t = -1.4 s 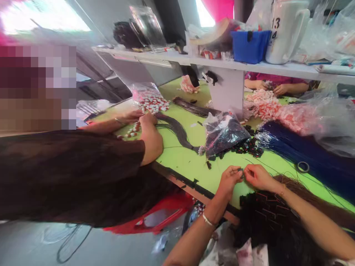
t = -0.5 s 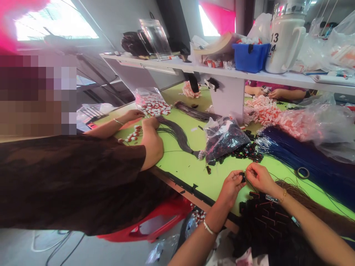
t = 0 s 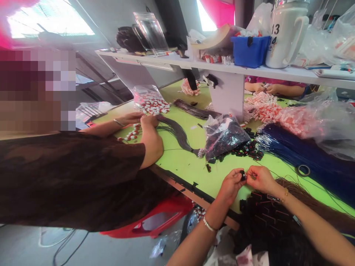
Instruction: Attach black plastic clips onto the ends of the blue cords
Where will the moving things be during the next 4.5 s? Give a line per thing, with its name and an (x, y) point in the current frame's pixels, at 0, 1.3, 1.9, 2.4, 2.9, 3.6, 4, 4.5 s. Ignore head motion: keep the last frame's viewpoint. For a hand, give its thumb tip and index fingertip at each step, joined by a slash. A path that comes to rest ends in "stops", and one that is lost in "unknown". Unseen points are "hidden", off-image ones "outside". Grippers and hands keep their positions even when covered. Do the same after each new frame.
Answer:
bundle of blue and brown cords with black clips: (276, 213) (276, 213) (276, 213) (276, 213) (276, 213) (276, 213) (276, 213) (299, 229)
small black plastic clip: (243, 175) (249, 177) (249, 177) (249, 177) (249, 177) (251, 177) (247, 174) hidden
left hand: (243, 175)/(242, 171) (253, 178)/(250, 174) (251, 177)/(249, 173) (250, 175)/(250, 171) (250, 175)/(249, 171) (254, 178)/(251, 174) (243, 175)/(242, 168) (303, 214)/(303, 202)
right hand: (249, 177)/(250, 180) (259, 164)/(258, 166) (258, 178)/(258, 181) (258, 178)/(258, 180) (259, 177)/(258, 179) (256, 179)/(256, 182) (292, 163)/(290, 158) (328, 243)/(329, 210)

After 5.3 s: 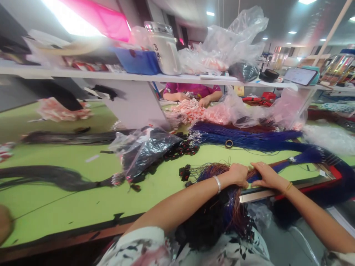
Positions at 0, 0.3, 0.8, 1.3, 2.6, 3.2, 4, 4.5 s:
bundle of blue and brown cords with black clips: (230, 188) (233, 196) (239, 201) (255, 222) (213, 160) (200, 165) (184, 164) (189, 157)
left hand: (248, 187)/(247, 177) (249, 193)/(249, 180) (251, 191)/(250, 183) (281, 220)/(278, 213) (236, 198)/(234, 178) (214, 159)/(216, 155) (202, 161)/(204, 162) (209, 156)/(208, 149)
right hand: (253, 188)/(250, 167) (255, 183)/(255, 175) (250, 184)/(247, 168) (277, 182)/(275, 169) (236, 163)/(234, 159) (235, 175)/(229, 169) (180, 184)/(194, 164) (228, 147)/(228, 146)

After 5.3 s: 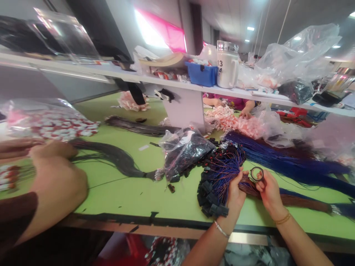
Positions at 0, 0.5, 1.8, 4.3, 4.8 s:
roll of black tape: (257, 174) (254, 174) (245, 199) (244, 211) (249, 198)
left hand: (242, 173)/(242, 170) (249, 179)/(248, 176) (243, 175)/(251, 188) (248, 189)/(249, 184) (249, 197)/(248, 188)
right hand: (263, 170)/(261, 176) (258, 165)/(258, 168) (245, 188)/(244, 188) (245, 204)/(250, 208) unknown

